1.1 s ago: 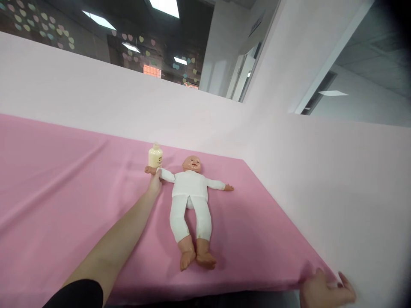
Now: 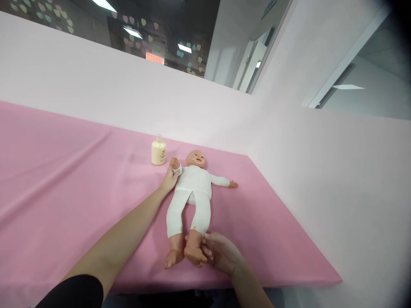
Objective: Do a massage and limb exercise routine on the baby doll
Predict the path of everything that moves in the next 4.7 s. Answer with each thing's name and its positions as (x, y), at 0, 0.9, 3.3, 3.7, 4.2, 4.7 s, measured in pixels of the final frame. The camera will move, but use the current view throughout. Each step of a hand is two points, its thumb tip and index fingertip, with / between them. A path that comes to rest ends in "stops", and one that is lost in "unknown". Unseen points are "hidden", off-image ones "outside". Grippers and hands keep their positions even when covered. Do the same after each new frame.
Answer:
left hand: (180, 170)/(177, 161) (187, 178)/(192, 174) unknown
right hand: (205, 235)/(199, 243) (209, 181)/(201, 188) (226, 220)/(211, 221) (219, 186)/(212, 193) (218, 199)/(208, 205) (221, 222)/(204, 217)

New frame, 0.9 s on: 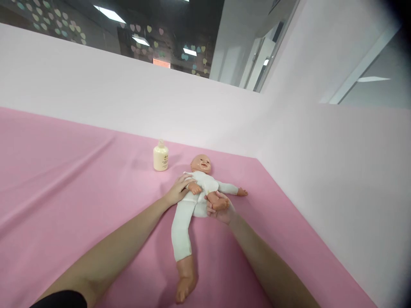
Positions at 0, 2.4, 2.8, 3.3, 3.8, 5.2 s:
right hand: (215, 191)/(206, 198) (235, 241)/(217, 240) (226, 197)/(218, 204) (226, 214)/(213, 220) (229, 242)/(210, 236) (227, 245)/(198, 236)

